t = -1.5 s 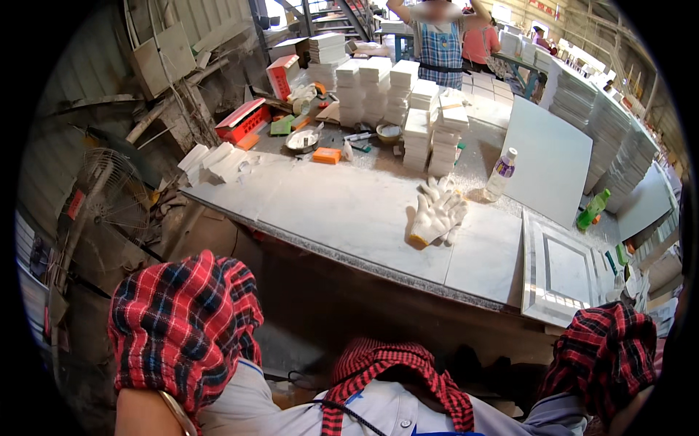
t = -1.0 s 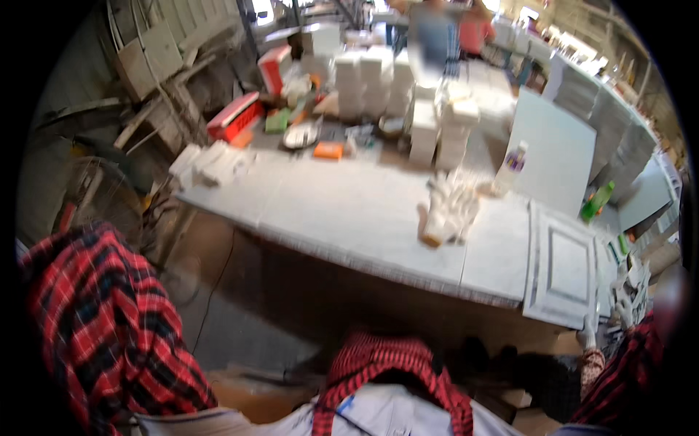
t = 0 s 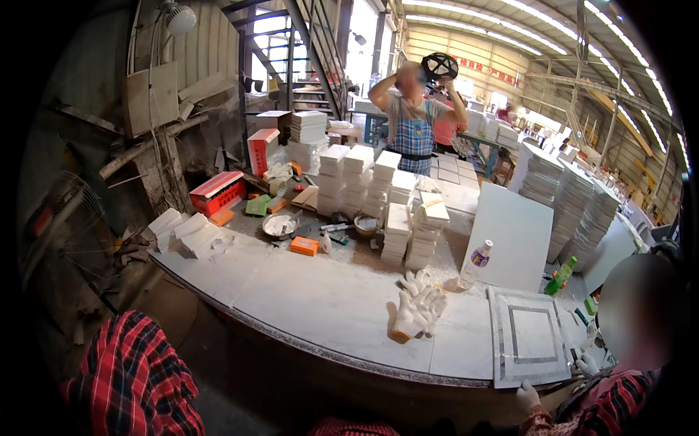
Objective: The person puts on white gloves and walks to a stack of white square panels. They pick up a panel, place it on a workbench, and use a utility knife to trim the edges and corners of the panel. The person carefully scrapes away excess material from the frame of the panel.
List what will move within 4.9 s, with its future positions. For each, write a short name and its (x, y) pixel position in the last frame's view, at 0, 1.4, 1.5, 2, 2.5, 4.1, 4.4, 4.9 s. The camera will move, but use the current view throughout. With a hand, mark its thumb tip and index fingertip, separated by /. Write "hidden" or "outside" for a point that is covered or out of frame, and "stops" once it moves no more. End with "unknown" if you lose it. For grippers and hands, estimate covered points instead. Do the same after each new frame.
right hand: (519, 392)/(522, 392) (585, 323)/(583, 309) (517, 317)/(513, 309) (449, 316)/(451, 313) (444, 305)/(447, 301) outside unknown

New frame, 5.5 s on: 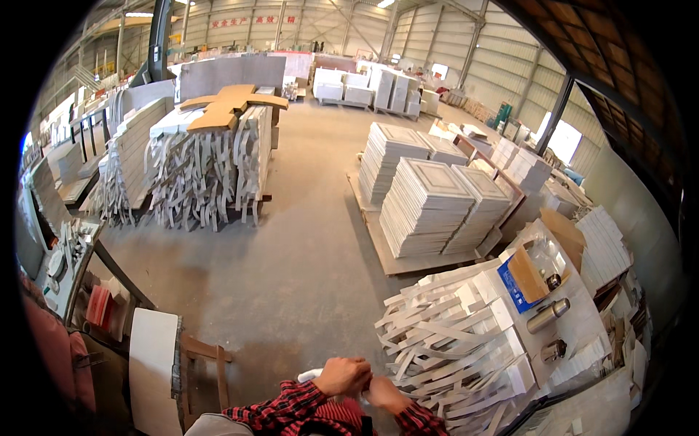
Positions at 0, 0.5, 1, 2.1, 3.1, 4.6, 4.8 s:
left hand: (368, 375)/(361, 372) (366, 301)/(354, 300) (365, 245)/(358, 244) (395, 202)/(393, 202) (405, 194)/(406, 194) (409, 181)/(404, 187) (408, 184)/(401, 190)
right hand: (358, 388)/(361, 387) (369, 303)/(368, 294) (364, 248)/(365, 240) (391, 203)/(386, 204) (405, 175)/(392, 178) (441, 167)/(434, 163) (435, 170)/(432, 166)

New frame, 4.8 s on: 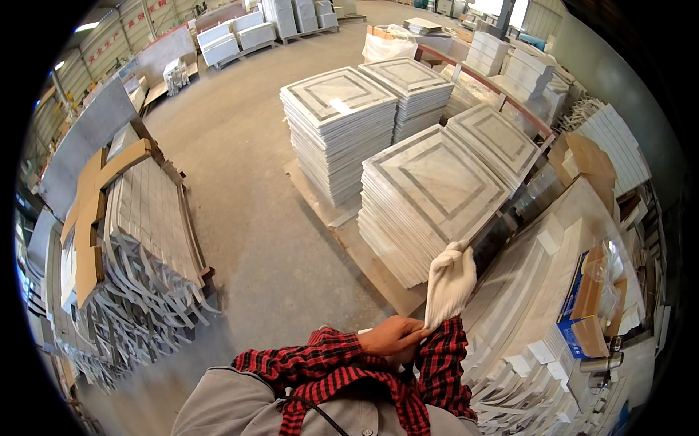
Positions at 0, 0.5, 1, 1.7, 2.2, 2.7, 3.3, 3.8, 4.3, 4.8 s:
left hand: (428, 333)/(412, 337) (359, 276)/(355, 277) (365, 307)/(367, 292) (214, 309)/(212, 296) (175, 344)/(175, 341) (118, 393)/(113, 389) (86, 400)/(82, 393) unknown
right hand: (471, 250)/(464, 242) (403, 309)/(394, 303) (359, 303)/(357, 305) (227, 299)/(234, 299) (161, 349)/(161, 345) (131, 383)/(131, 377) (96, 399)/(97, 396) (78, 402)/(78, 401) unknown

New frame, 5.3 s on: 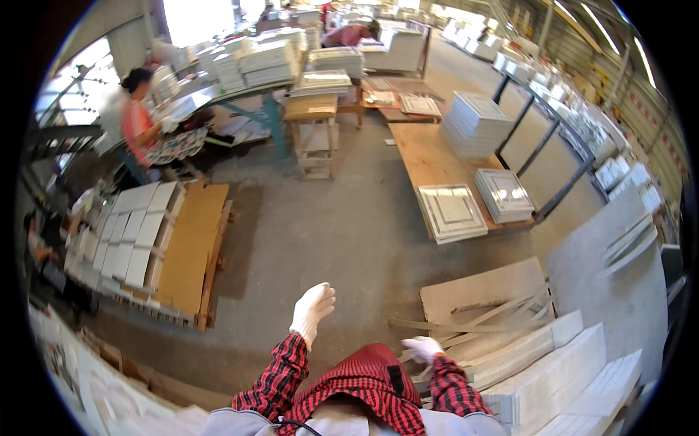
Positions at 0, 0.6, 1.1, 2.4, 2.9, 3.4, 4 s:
left hand: (322, 290)/(329, 287) (295, 232)/(293, 235) (351, 150)/(350, 153) (384, 92)/(380, 98) (373, 108)/(367, 115) (400, 82)/(399, 89) (416, 71)/(412, 79)
right hand: (406, 346)/(405, 350) (409, 233)/(409, 233) (410, 181)/(411, 184) (449, 145)/(449, 147) (445, 140)/(445, 144) (436, 119)/(436, 127) (446, 95)/(451, 111)

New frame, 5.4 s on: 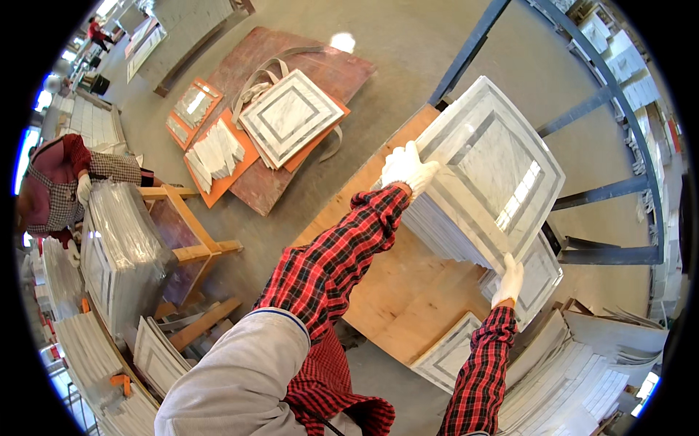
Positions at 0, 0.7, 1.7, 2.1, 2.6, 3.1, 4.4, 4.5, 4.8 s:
white square marble panel with grey inlaid border: (493, 168) (496, 183) (452, 233) (451, 232) (452, 234) (419, 275) outside outside outside
left hand: (434, 167)/(412, 151) (439, 207)/(422, 202) (364, 246)/(372, 249) (353, 242)/(369, 248) (393, 219)/(389, 220) (361, 249)/(353, 245) outside outside outside
right hand: (509, 255)/(515, 259) (533, 263)/(535, 263) (502, 331)/(491, 315) (496, 322)/(484, 308) (527, 259)/(511, 262) (484, 304)/(469, 309) outside outside outside

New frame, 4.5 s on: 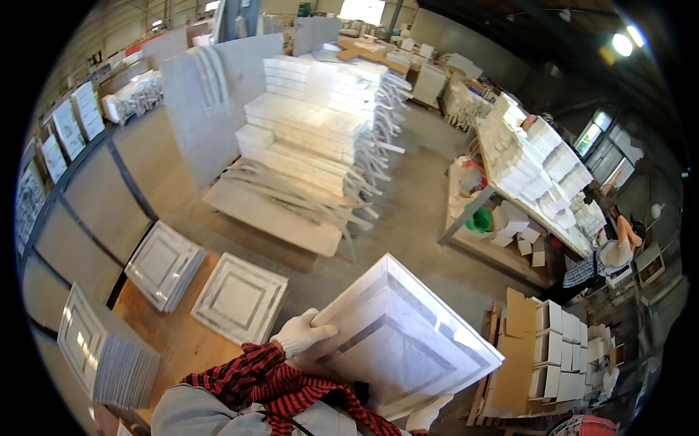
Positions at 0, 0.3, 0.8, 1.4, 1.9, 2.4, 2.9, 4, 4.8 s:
white square marble panel with grey inlaid border: (398, 352) (421, 313) (448, 232) (429, 165) (436, 131) (440, 115) (446, 105) (476, 110) (508, 128)
left hand: (332, 330)/(319, 322) (377, 273)/(365, 269) (412, 199)/(409, 197) (401, 143)/(394, 144) (413, 118)/(407, 120) (423, 101)/(418, 103) (431, 93)/(429, 94) (468, 97)/(466, 98) (505, 119)/(504, 121)
right hand: (448, 394)/(439, 387) (464, 371)/(457, 370) (497, 279)/(485, 283) (476, 186)/(471, 195) (473, 143)/(466, 151) (465, 133)/(469, 139) (472, 118)/(469, 126) (489, 122)/(487, 131) (510, 133)/(508, 140)

